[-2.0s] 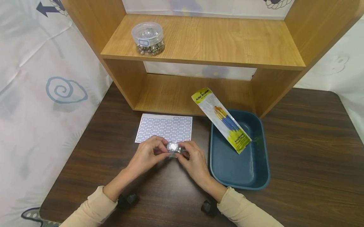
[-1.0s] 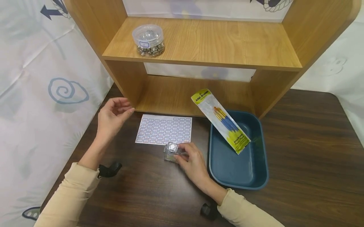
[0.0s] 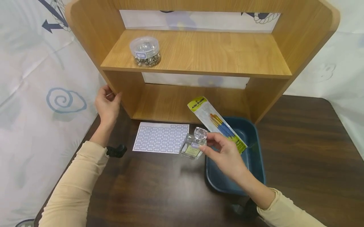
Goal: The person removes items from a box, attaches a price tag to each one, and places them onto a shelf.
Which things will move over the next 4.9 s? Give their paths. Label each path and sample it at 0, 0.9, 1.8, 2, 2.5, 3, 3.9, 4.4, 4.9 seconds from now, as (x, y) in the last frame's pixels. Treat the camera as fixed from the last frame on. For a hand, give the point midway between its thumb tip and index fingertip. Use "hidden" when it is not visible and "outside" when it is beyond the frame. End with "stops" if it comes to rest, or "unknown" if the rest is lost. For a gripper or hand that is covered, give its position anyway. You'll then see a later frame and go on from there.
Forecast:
glass perfume bottle: (193, 144) (226, 49) (216, 48) stops
right hand: (195, 144) (228, 48) (216, 43) (215, 43) (214, 43) (214, 43) (219, 40) (247, 53) (256, 116)

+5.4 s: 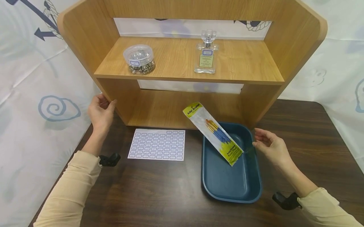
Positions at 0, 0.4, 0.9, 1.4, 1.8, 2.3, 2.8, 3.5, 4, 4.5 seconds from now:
yellow and clear pack of paintbrushes: (213, 132) (213, 132) (213, 132) (213, 132) (213, 132) (213, 132) (213, 132) (213, 132) (214, 133) (213, 140)
left hand: (108, 99) (108, 99) (108, 99) (108, 98) (104, 101) (141, 116) (172, 118) (180, 115) (184, 115) (180, 122)

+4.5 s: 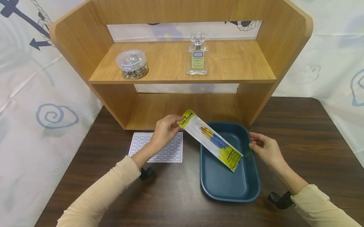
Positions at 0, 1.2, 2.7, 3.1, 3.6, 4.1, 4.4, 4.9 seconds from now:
yellow and clear pack of paintbrushes: (210, 140) (200, 151) (157, 171) (155, 174) (153, 174) stops
left hand: (176, 123) (162, 149) (114, 182) (111, 182) (109, 180) (108, 182) (109, 183) (111, 178)

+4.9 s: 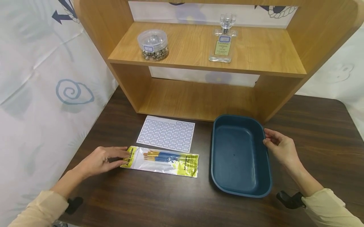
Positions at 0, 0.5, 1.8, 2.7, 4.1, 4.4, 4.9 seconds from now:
left hand: (123, 159) (136, 129) (141, 128) (139, 128) (139, 122) (140, 121) (143, 122)
right hand: (260, 135) (259, 135) (260, 133) (191, 123) (191, 120) (195, 119) (187, 116)

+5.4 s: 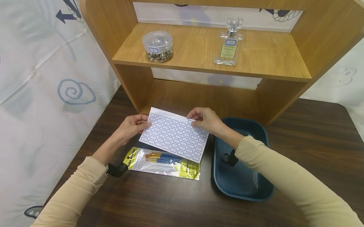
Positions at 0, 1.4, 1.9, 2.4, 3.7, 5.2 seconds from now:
sheet of blue-bordered price labels: (174, 134) (179, 135) (179, 136) (179, 135) (179, 138) (179, 140)
small blue-bordered price sticker: (191, 122) (195, 123) (195, 125) (195, 124) (196, 127) (196, 129)
right hand: (185, 122) (189, 123) (190, 125) (190, 123) (189, 126) (191, 129)

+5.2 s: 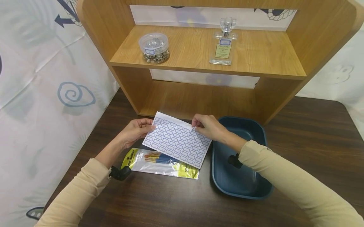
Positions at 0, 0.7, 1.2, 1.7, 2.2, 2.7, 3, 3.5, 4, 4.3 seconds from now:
sheet of blue-bordered price labels: (177, 139) (176, 140) (169, 134) stops
small blue-bordered price sticker: (194, 129) (193, 128) (193, 128) (195, 142) (194, 153) (188, 150) (182, 151) (175, 155) stops
left hand: (152, 127) (150, 128) (144, 126) (173, 135) (185, 149) (179, 149) (174, 149) (169, 155) (166, 158) (166, 158)
right hand: (189, 129) (188, 126) (188, 125) (190, 139) (189, 149) (185, 148) (181, 150) (175, 157) stops

